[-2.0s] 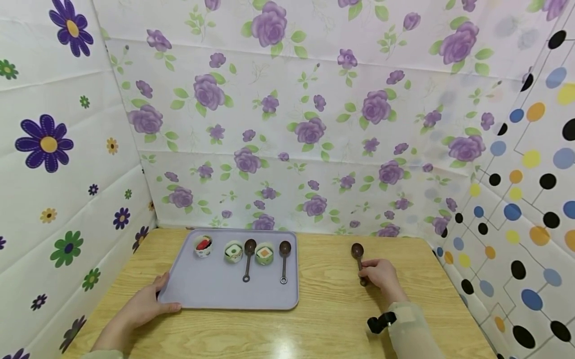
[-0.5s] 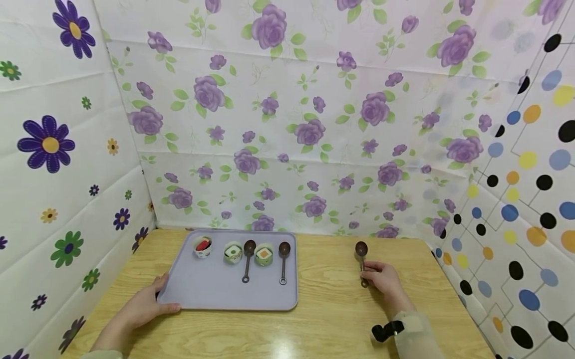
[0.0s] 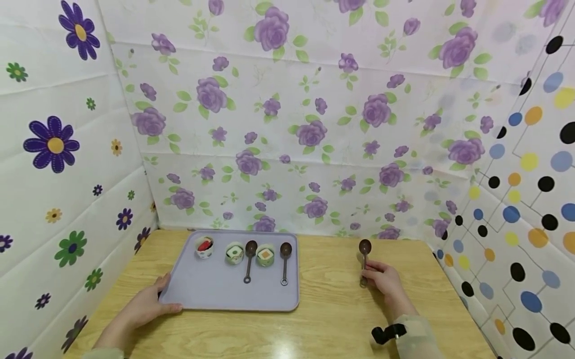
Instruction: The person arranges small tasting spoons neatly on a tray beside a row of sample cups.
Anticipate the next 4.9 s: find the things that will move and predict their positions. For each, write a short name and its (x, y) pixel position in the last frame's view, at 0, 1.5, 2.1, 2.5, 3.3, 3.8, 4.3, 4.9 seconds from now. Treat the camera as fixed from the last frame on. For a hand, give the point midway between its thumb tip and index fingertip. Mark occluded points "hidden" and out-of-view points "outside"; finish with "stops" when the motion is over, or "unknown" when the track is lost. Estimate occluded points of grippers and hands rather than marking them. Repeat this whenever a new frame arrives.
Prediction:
dark brown plastic spoon: (365, 260) (338, 260) (294, 262) (262, 267) (232, 271) (225, 270) (220, 266) (218, 261)
right hand: (358, 263) (332, 264) (291, 268) (258, 273) (229, 278) (222, 276) (216, 271) (216, 264)

